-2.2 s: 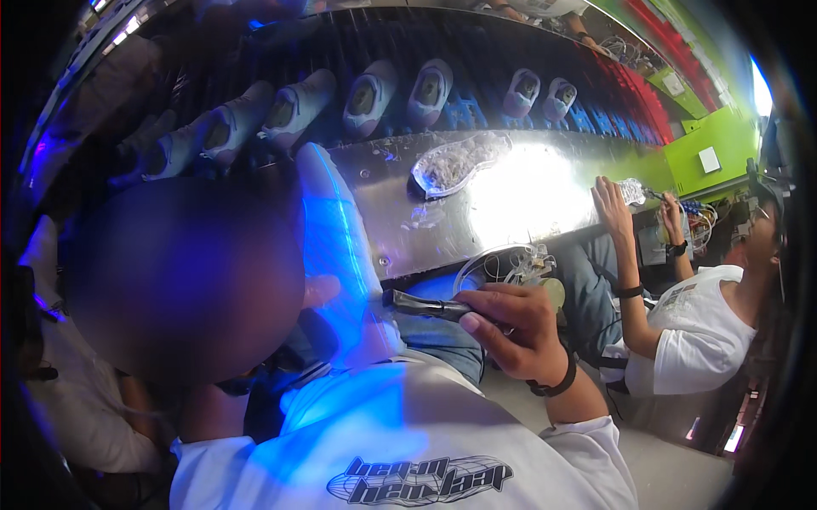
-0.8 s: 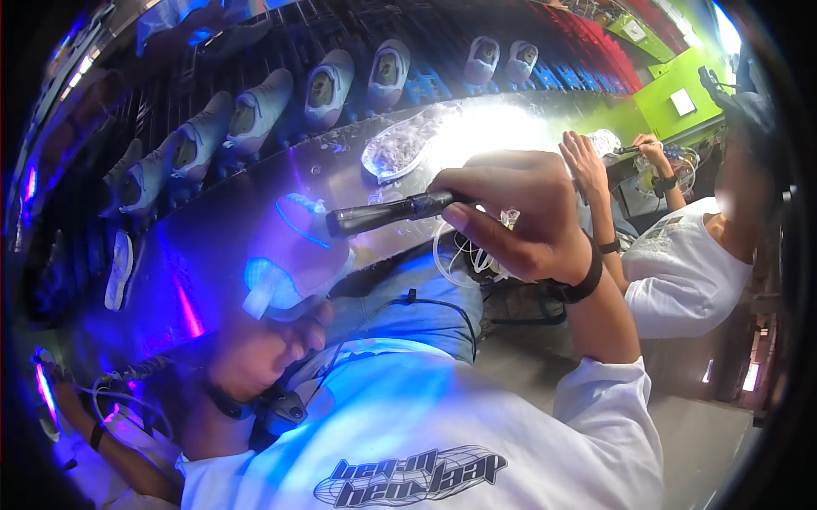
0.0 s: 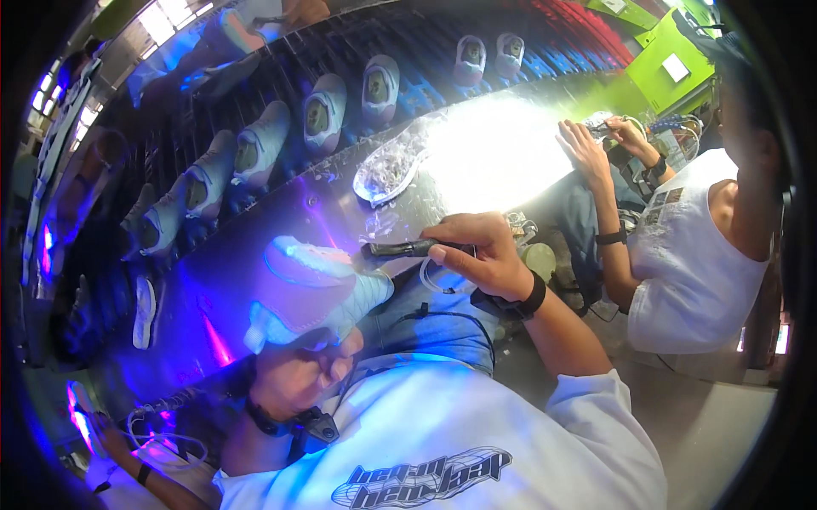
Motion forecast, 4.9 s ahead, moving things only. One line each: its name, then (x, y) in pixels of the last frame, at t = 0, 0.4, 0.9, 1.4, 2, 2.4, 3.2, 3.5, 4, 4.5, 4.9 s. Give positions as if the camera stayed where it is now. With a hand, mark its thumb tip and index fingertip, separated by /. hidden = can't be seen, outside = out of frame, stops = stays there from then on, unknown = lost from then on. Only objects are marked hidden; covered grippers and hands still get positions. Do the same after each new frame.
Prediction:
black-handled glue brush: (402, 250) (419, 230) (504, 191) (489, 195) (408, 233) (341, 268) (317, 311) (306, 306) (323, 345) (338, 336) (309, 295)
white and lilac shoe: (317, 291) (356, 257) (435, 60) (436, 70) stops
white and lilac shoe: (323, 116) (323, 116) (323, 116) (317, 130) (265, 199) (285, 297) (304, 333) (303, 335) (304, 333) (320, 303) (312, 277)
left hand: (306, 315)/(338, 319) (307, 234)/(349, 231) (443, 70)/(427, 47) (347, 98)/(340, 83) (256, 213)/(241, 176) (291, 318)/(251, 283) (299, 348)/(271, 338) (296, 350)/(271, 340) (299, 348)/(265, 328) (293, 327)/(259, 294) (274, 310)/(248, 272)
right hand: (434, 253)/(425, 239) (450, 236)/(445, 232) (513, 214)/(500, 209) (493, 224)/(483, 215) (426, 266)/(426, 245) (364, 283)/(365, 279) (334, 317)/(337, 311) (329, 315)/(332, 308) (347, 356)/(343, 345) (357, 349)/(351, 332) (336, 304)/(326, 285)

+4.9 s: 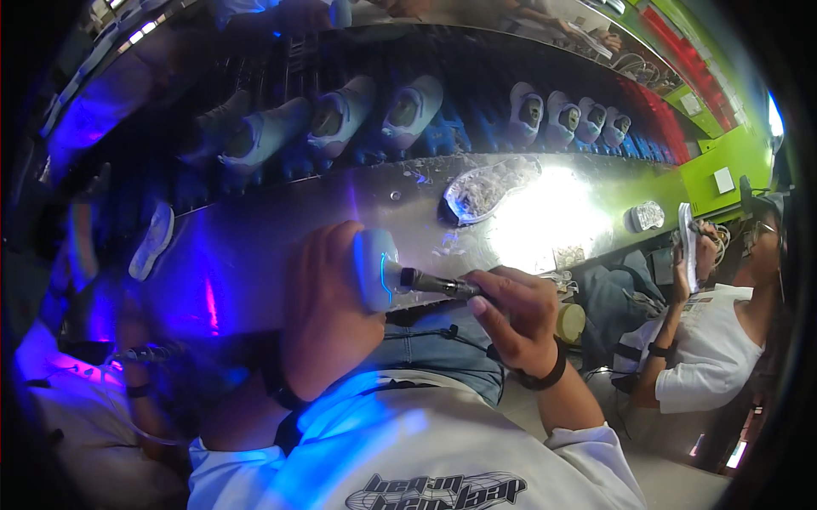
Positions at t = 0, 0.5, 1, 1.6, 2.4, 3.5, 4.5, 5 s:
black-handled glue brush: (438, 284) (394, 262) (389, 273) (414, 295) (433, 349) (500, 279) (482, 238) (568, 243)
white and lilac shoe: (373, 269) (339, 233) (317, 221) (352, 304) (337, 297) (362, 294) (402, 292) (509, 113)
left hand: (365, 290)/(367, 232) (357, 273)/(348, 217) (331, 274)/(315, 208) (352, 338)/(322, 242) (320, 303)/(319, 248) (323, 329)/(363, 301) (353, 263)/(394, 266) (523, 118)/(505, 88)
right hand: (470, 303)/(465, 279) (419, 278)/(411, 259) (412, 292)/(411, 277) (445, 312)/(442, 294) (472, 360)/(465, 341) (554, 283)/(550, 258) (509, 265)/(505, 262) (583, 266)/(568, 266)

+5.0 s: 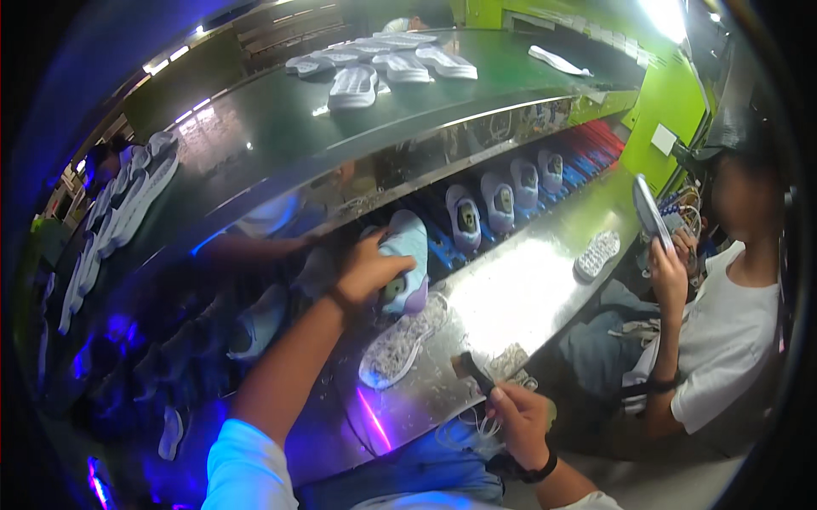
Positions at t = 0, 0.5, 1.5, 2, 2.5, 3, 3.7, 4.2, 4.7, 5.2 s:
black-handled glue brush: (476, 375) (487, 379) (368, 438) (337, 440) (336, 458) (346, 488) (358, 491) (324, 462) (317, 452) (341, 445)
white and lilac shoe: (315, 274) (328, 282) (325, 407) (344, 473) (340, 477) (342, 473) (356, 446) (338, 426) (309, 411) (302, 393)
left hand: (413, 265)/(396, 235) (355, 267)/(342, 248) (306, 458)/(270, 427) (325, 500)/(292, 483) (325, 498)/(297, 487) (324, 495)/(299, 482) (322, 478)/(290, 453) (305, 468)/(280, 440) (299, 458)/(280, 430) (294, 455)/(261, 414)
right hand: (496, 391)/(485, 393) (499, 390)/(486, 394) (391, 454)/(397, 459) (354, 450)/(358, 447) (355, 467)/(358, 460) (367, 496)/(369, 489) (377, 507)/(374, 493) (346, 471)/(338, 455) (336, 461)/(330, 449) (359, 456)/(358, 445)

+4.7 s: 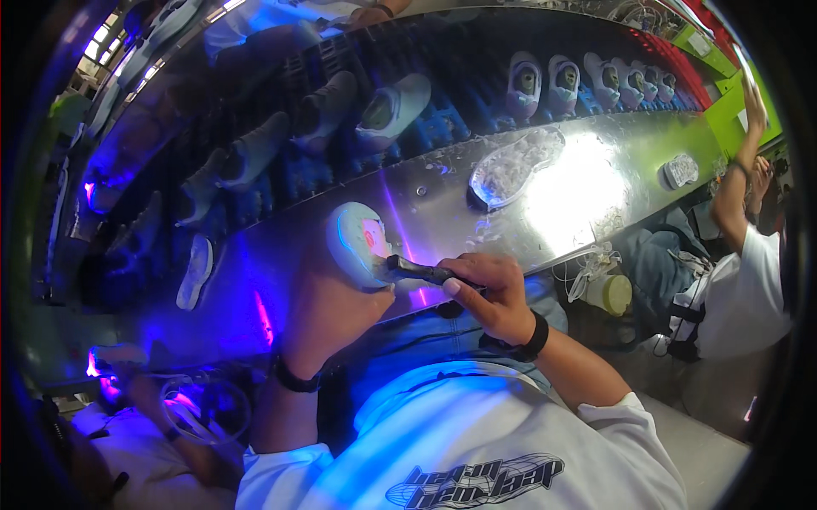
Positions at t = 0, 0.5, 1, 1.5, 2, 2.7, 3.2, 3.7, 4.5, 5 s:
black-handled glue brush: (420, 272) (440, 269) (455, 252) (470, 299) (476, 323) (510, 306) (509, 270) (510, 263) (528, 265) (578, 226)
white and lilac shoe: (359, 245) (351, 232) (394, 320) (394, 331) (382, 311) (393, 291) (405, 293) (413, 297) (474, 247) (523, 76)
left hand: (386, 281)/(372, 236) (370, 280)/(339, 219) (404, 348)/(363, 256) (408, 361)/(373, 260) (377, 321)/(364, 265) (352, 330)/(357, 258) (378, 341)/(391, 287) (375, 312)/(427, 318) (410, 233)/(444, 230) (510, 94)/(503, 70)
right hand: (445, 285)/(438, 268) (461, 286)/(459, 273) (494, 279)/(485, 267) (506, 316)/(501, 294) (515, 334)/(509, 314) (562, 317)/(557, 290) (571, 277)/(559, 247) (556, 271)/(545, 242) (562, 273)/(557, 261) (592, 251)/(583, 245)

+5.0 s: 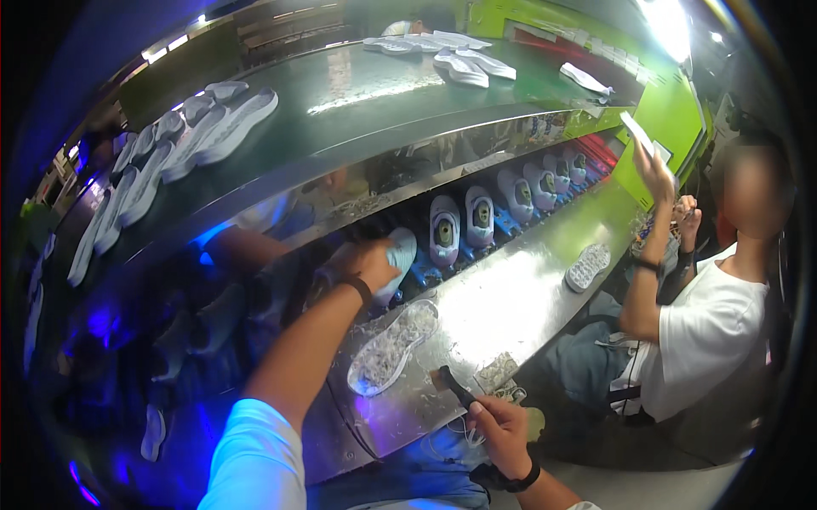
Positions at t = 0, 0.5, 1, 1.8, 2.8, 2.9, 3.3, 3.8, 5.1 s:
black-handled glue brush: (458, 389) (456, 396) (423, 429) (338, 445) (339, 486) (341, 493) (353, 506) (366, 477) (333, 440)
white and lilac shoe: (394, 261) (389, 292) stops
white and lilac shoe: (268, 300) (273, 286) (248, 389) (286, 498) (291, 501) (291, 501) (289, 496) (306, 471) (252, 414)
left hand: (401, 264)/(395, 241) (272, 286)/(271, 272) (234, 368)/(234, 348) (316, 497)/(291, 480) (318, 500)/(290, 484) (318, 499)/(290, 482) (318, 492)/(288, 470) (319, 476)/(292, 439) (283, 444)/(248, 392)
right hand: (474, 408)/(467, 402) (473, 415)/(465, 408) (441, 455)/(437, 443) (357, 460)/(363, 458) (360, 497)/(363, 494) (362, 505)/(365, 499) outside/(366, 505) (395, 492)/(387, 478) (351, 453)/(352, 444)

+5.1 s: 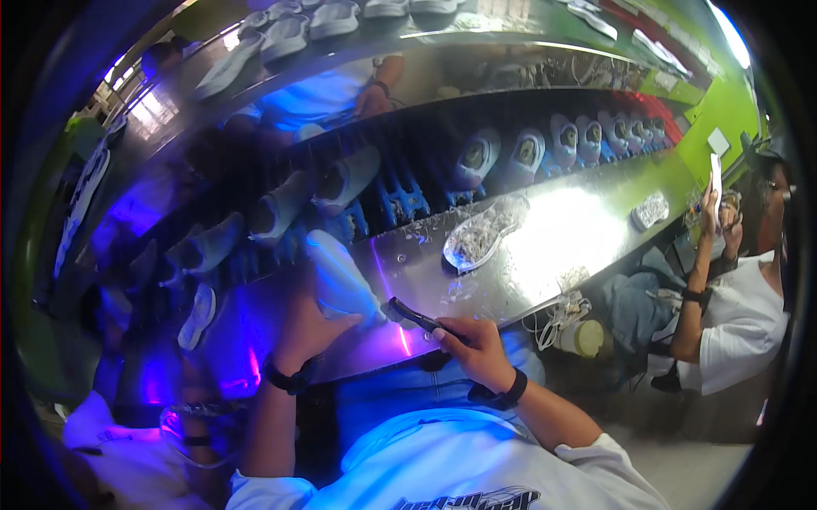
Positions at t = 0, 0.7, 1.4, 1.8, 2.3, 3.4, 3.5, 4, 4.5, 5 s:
black-handled glue brush: (416, 319) (427, 330) (435, 369) (443, 367) (440, 336) (449, 307) (450, 304) (455, 308) (454, 302) (509, 280)
white and lilac shoe: (341, 277) (375, 356) (355, 342) (351, 338) (363, 330) (380, 331) (378, 328) (373, 331) (395, 353) (413, 275)
left hand: (357, 321)/(329, 258) (374, 384)/(347, 310) (345, 360)/(324, 299) (328, 328)/(325, 290) (338, 318)/(334, 283) (350, 343)/(367, 327) (357, 350)/(376, 338) (352, 358)/(377, 370) (350, 331)/(406, 339) (391, 260)/(401, 246)
right hand: (436, 334)/(433, 326) (458, 351)/(457, 335) (465, 379)/(461, 363) (482, 376)/(477, 357) (482, 346)/(481, 335) (503, 311)/(494, 289) (501, 307)/(492, 285) (492, 310)/(486, 293) (493, 302)/(487, 298) (528, 305)/(524, 297)

